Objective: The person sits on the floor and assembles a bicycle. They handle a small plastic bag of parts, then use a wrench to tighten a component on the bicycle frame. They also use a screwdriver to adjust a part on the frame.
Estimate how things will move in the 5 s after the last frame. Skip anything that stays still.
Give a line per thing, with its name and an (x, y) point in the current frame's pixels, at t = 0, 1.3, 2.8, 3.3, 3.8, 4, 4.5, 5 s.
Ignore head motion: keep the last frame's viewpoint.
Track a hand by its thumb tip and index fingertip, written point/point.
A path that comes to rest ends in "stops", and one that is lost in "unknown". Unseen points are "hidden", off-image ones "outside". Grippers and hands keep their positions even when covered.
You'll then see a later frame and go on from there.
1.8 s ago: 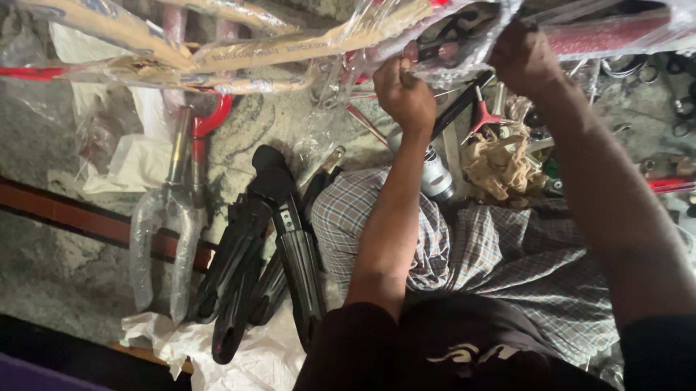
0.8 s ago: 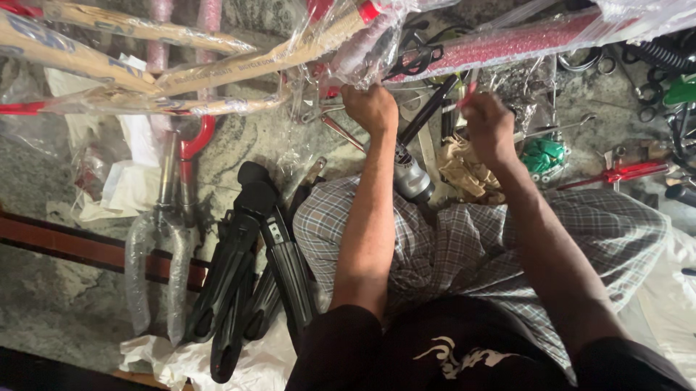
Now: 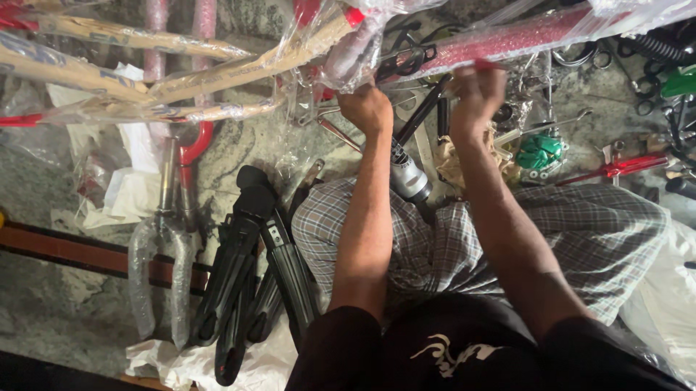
red three-way hex wrench: (484, 67) (400, 145) stops
slim silver combination spanner: (557, 124) hidden (459, 75) (478, 148) stops
crumpled brown parts bag: (462, 163) (462, 163) (462, 163) (462, 163) (462, 163) (496, 174) (499, 185) (498, 177)
left hand: (363, 72)/(349, 72) (367, 69)/(365, 77) (365, 68)/(363, 75) (386, 80)/(374, 82) (498, 136)/(494, 131) (521, 155)/(524, 146) (525, 163)/(530, 148) (521, 148)/(520, 138)
right hand: (466, 77)/(469, 70) (592, 144)/(589, 134) (455, 112)/(461, 87) (564, 137)/(557, 131) (578, 138)/(571, 135) (625, 135)/(621, 127) (664, 164)/(661, 155) (607, 144)/(617, 144)

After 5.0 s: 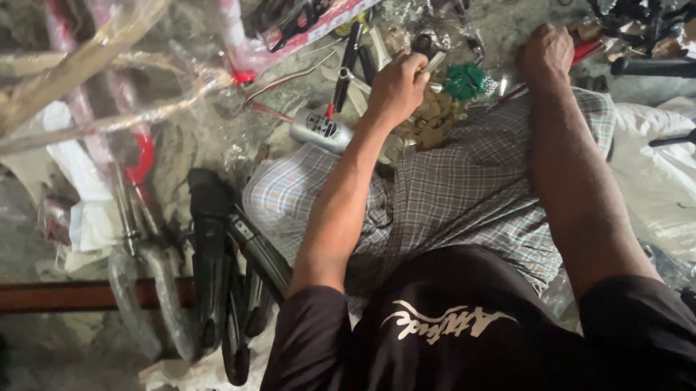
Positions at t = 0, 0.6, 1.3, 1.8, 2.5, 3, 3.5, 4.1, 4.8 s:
red three-way hex wrench: (329, 112) (329, 112) (329, 112) (359, 86) (417, 35) (404, 43) (400, 45) (400, 48) (398, 52)
crumpled brown parts bag: (428, 112) (426, 100) (406, 99) (397, 94) stops
left hand: (427, 75)/(423, 65) (405, 79)/(405, 72) (395, 75)/(403, 77) (343, 50)/(341, 39) (342, 41)/(344, 34) (363, 46)/(368, 38) (352, 42)/(360, 37) (347, 44)/(353, 37) (348, 44)/(351, 38)
right hand: (527, 47)/(537, 44) (523, 59)/(517, 53) (411, 84)/(410, 59) (315, 117)/(316, 115) (415, 46)/(410, 28) (410, 44)/(401, 28) (405, 47)/(399, 29) (403, 52)/(400, 34) (397, 57)/(393, 42)

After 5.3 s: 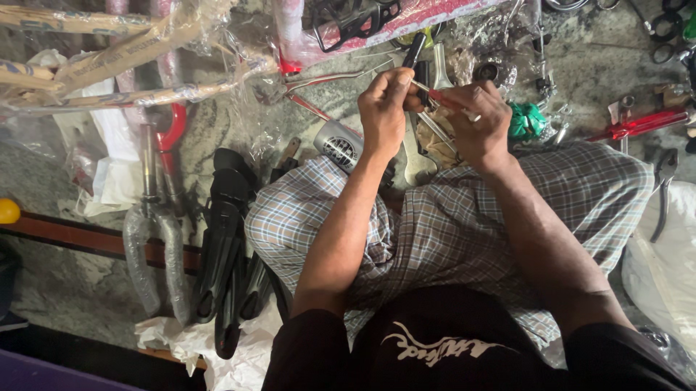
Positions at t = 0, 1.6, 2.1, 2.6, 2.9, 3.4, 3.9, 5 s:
red three-way hex wrench: (445, 100) (361, 14) (360, 14) (359, 14) hidden hidden hidden (288, 64)
small silver Allen key: (411, 80) hidden (318, 38) (316, 39) (321, 59) (332, 95) (239, 55) (273, 24)
left hand: (405, 77)/(412, 73) (316, 54)/(322, 55) (321, 47)/(328, 46) (318, 54)/(322, 51) (332, 67)/(332, 61) (343, 88)/(357, 94) (244, 52)/(253, 47) (285, 37)/(298, 19)
right hand: (445, 108)/(445, 96) (382, 19)/(376, 19) unknown

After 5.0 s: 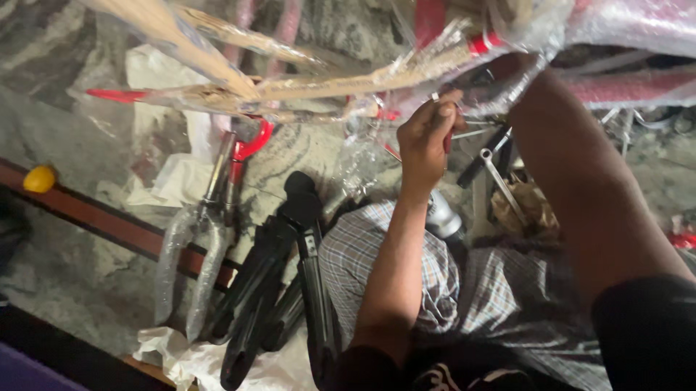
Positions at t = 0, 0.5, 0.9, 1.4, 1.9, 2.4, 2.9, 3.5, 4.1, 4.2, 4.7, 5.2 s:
red three-way hex wrench: (447, 135) hidden hidden hidden hidden hidden (551, 173) (554, 181) hidden hidden hidden hidden
small silver Allen key: (436, 98) (511, 144) (567, 179) (559, 179) (553, 171) (547, 164) (521, 148) (525, 151) hidden hidden hidden hidden
left hand: (449, 112)/(457, 98) (559, 178)/(559, 168) (560, 187)/(567, 177) (545, 184)/(554, 178) (553, 207)/(553, 208) (542, 176)/(547, 165) (544, 160)/(531, 132) (518, 145)/(524, 141) (489, 176)/(494, 182) (486, 181)/(496, 179) (490, 179)/(504, 173) (492, 178)/(504, 178)
right hand: (449, 41)/(454, 34) (595, 173)/(595, 170) (580, 179)/(584, 176) (572, 175)/(573, 176) (569, 188)/(567, 188) (583, 169)/(569, 165) (529, 196)/(551, 177) (552, 186)/(560, 176) (520, 195)/(527, 183) (511, 195)/(517, 185) (495, 202)/(498, 192) (509, 201)/(513, 196)

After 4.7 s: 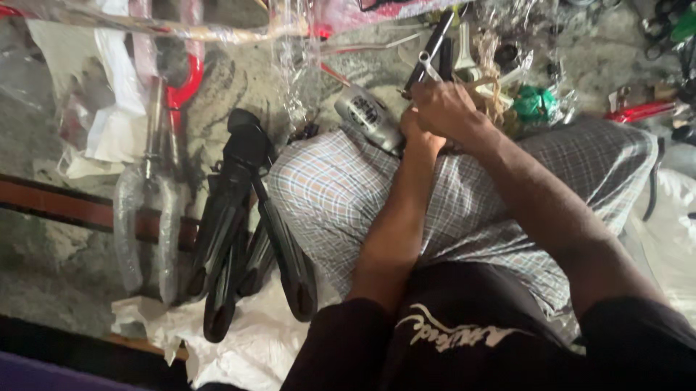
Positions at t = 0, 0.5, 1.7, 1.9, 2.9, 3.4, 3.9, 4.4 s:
red three-way hex wrench: hidden hidden (471, 58) (471, 57) (480, 47) hidden hidden hidden
left hand: (421, 96)/(433, 86) (421, 93)/(431, 90) outside/(355, 3) (361, 5)/(357, 13) (344, 15)/outside (345, 6)/outside (340, 4)/outside (340, 2)/outside
right hand: (419, 112)/(422, 101) (429, 106)/(434, 101) (485, 52)/(477, 47) (482, 54)/(475, 48) (485, 38)/(478, 34) outside outside outside

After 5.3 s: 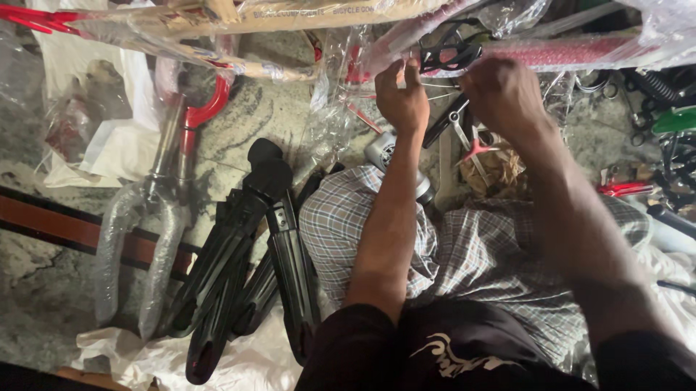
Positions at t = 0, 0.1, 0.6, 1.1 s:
right hand: (470, 85)/(470, 93) (446, 54)/(447, 63) (427, 58)/(425, 45) (450, 56)/(441, 46)

